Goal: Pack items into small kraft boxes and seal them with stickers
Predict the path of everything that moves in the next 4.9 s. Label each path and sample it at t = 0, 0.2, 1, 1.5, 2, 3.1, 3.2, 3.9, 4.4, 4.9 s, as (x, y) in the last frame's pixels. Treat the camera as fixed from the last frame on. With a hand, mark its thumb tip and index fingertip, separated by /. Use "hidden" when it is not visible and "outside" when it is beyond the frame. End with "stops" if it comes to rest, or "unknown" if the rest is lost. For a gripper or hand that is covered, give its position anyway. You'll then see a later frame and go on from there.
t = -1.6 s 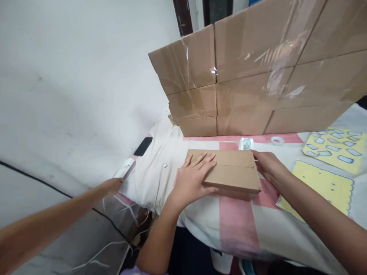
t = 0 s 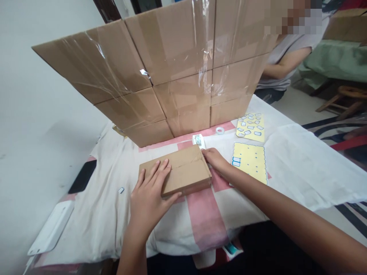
small kraft box: (177, 172) (177, 172) (177, 171) (177, 172) (176, 171) (177, 173) (177, 173) (174, 181) (173, 177) (172, 176)
clear tape strip: hidden hidden hidden hidden hidden (208, 156) (208, 152) (173, 177) (177, 165) (178, 162)
left hand: (176, 189)/(171, 167) (177, 188)/(171, 166) (176, 188)/(171, 166) (175, 189)/(170, 167) (177, 189)/(170, 166) (176, 188)/(171, 165) (177, 188)/(171, 165) (154, 177)/(157, 181) (174, 165)/(174, 170) (176, 161)/(172, 153)
right hand: (200, 151)/(201, 159) (199, 153)/(201, 161) (200, 153)/(206, 162) (201, 155)/(206, 163) (202, 159)/(207, 162) (209, 157)/(211, 161) (209, 152)/(212, 157) (194, 171)/(185, 151) (190, 173)/(177, 162) (190, 173)/(178, 161)

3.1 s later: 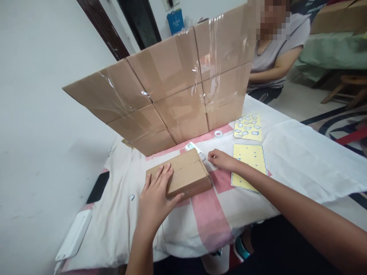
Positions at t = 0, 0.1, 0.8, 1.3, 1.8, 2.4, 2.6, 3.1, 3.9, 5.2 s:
small kraft box: (179, 176) (179, 177) (172, 184) (174, 181) (174, 180) (177, 180) (177, 178) (174, 185) stops
yellow dotted sticker sheet: (249, 164) (249, 164) (249, 164) (249, 164) (249, 164) (249, 164) (249, 164) (248, 173) (242, 190) (238, 193)
small blue-edged sticker: (231, 163) (231, 163) (231, 163) (231, 163) (231, 163) (231, 163) (231, 163) (231, 163) (231, 163) (223, 180)
clear tape strip: (207, 158) (205, 154) (172, 178) (177, 169) (178, 166) hidden hidden hidden hidden hidden
left hand: (179, 190)/(172, 169) (179, 190)/(173, 169) (156, 179)/(158, 182) (174, 168)/(175, 173) (177, 165)/(173, 159) (176, 165)/(174, 159) (173, 163)/(174, 160) (201, 193)/(205, 192) (231, 178)/(221, 166) (223, 186)/(222, 179)
right hand: (208, 159)/(210, 163) (207, 155)/(210, 159) (190, 172)/(181, 155) (189, 175)/(177, 166) (189, 175)/(178, 165) (193, 181)/(183, 160) (222, 145)/(219, 138) (238, 159)/(239, 153) (226, 170)/(226, 163) (225, 176)/(223, 162)

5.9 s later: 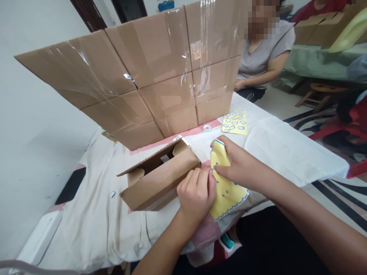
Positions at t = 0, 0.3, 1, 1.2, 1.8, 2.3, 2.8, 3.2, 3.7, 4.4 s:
small kraft box: (159, 176) (159, 176) (159, 176) (159, 176) (169, 171) (171, 173) (173, 171) (159, 171) (161, 171) (158, 171)
yellow dotted sticker sheet: (227, 183) (227, 183) (237, 168) (238, 163) (233, 160) stops
small blue-edged sticker: (211, 170) (208, 167) (205, 172) (202, 174) (190, 157) (179, 141) (183, 141) (193, 154) (185, 156) hidden
left hand: (209, 174)/(212, 171) (207, 171)/(209, 170) (198, 173)/(202, 177) (194, 174)/(198, 178) (167, 163)/(160, 156) (164, 158)/(166, 160) (170, 163)/(169, 161) (162, 182)/(158, 159) stops
right hand: (218, 165)/(214, 150) (217, 166)/(213, 151) (226, 155)/(215, 140) (224, 143)/(218, 130) (195, 157)/(194, 161) (181, 143)/(178, 145) (186, 143)/(186, 146) (195, 156)/(195, 157) (187, 160)/(184, 160) (185, 182)/(178, 148)

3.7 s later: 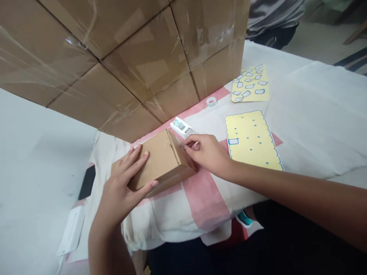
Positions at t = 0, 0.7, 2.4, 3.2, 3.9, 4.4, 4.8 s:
small kraft box: (158, 164) (154, 166) (278, 22) (280, 26) stops
small kraft box: hidden hidden hidden (89, 114) (0, 186) outside (118, 266)
small blue-edged sticker: (182, 144) hidden hidden hidden (300, 29) stops
cartoon-print pencil pouch: hidden hidden hidden (96, 122) (47, 209) (50, 212) hidden
left hand: (155, 179)/(148, 152) (155, 180)/(148, 153) (174, 189)/(167, 174) (100, 123)/(101, 123) (47, 223)/(55, 216) outside/(23, 222) (72, 246)/(95, 222)
right hand: (187, 148)/(183, 149) (186, 178)/(171, 135) (242, 43)/outside (84, 121)/(87, 115) (19, 193)/(23, 177) (103, 258)/(120, 245) (158, 258)/(174, 247)

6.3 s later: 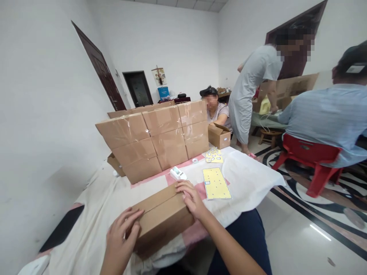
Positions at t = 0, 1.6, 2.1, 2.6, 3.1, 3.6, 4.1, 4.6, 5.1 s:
small kraft box: (162, 218) (146, 217) (145, 217) (145, 214) (145, 218) (147, 222) (145, 224) (131, 234) (141, 224)
clear tape strip: hidden hidden hidden hidden hidden (175, 185) (160, 205) (128, 223) (139, 203)
left hand: (137, 221)/(142, 213) (141, 227)/(141, 208) (144, 227)/(141, 208) (144, 225)/(139, 207) (144, 226)/(140, 208) (142, 230)/(141, 209) (142, 226)/(140, 206) (114, 228)/(121, 226) (135, 206)/(137, 211)
right hand: (181, 195)/(176, 194) (174, 166)/(175, 167) (180, 169)/(181, 174) (181, 174)/(184, 175) (181, 174)/(182, 177) (172, 187)/(177, 184) (159, 205)/(160, 170) (140, 217)/(130, 189) (150, 210)/(140, 204)

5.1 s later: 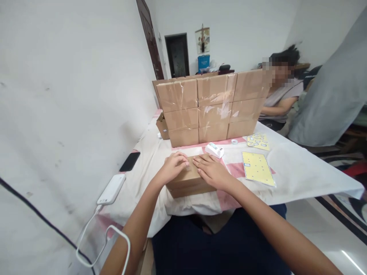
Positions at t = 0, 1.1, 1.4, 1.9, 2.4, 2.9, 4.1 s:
yellow dotted sticker sheet: (257, 168) (257, 168) (254, 166) (256, 171) (261, 186) (253, 183) (253, 174)
small blue-edged sticker: (247, 164) (247, 164) (247, 164) (247, 164) (247, 164) (237, 181) (223, 185)
left hand: (188, 162)/(188, 167) (191, 166)/(190, 159) (186, 162)/(188, 158) (245, 187)/(246, 184) (242, 181)/(237, 175) (233, 180)/(230, 174) (219, 182)/(223, 183)
right hand: (199, 169)/(190, 163) (210, 165)/(202, 161) (254, 171)/(266, 167) (263, 177)/(273, 163) (267, 197)/(259, 182) (255, 193)/(247, 180) (254, 170)/(255, 166)

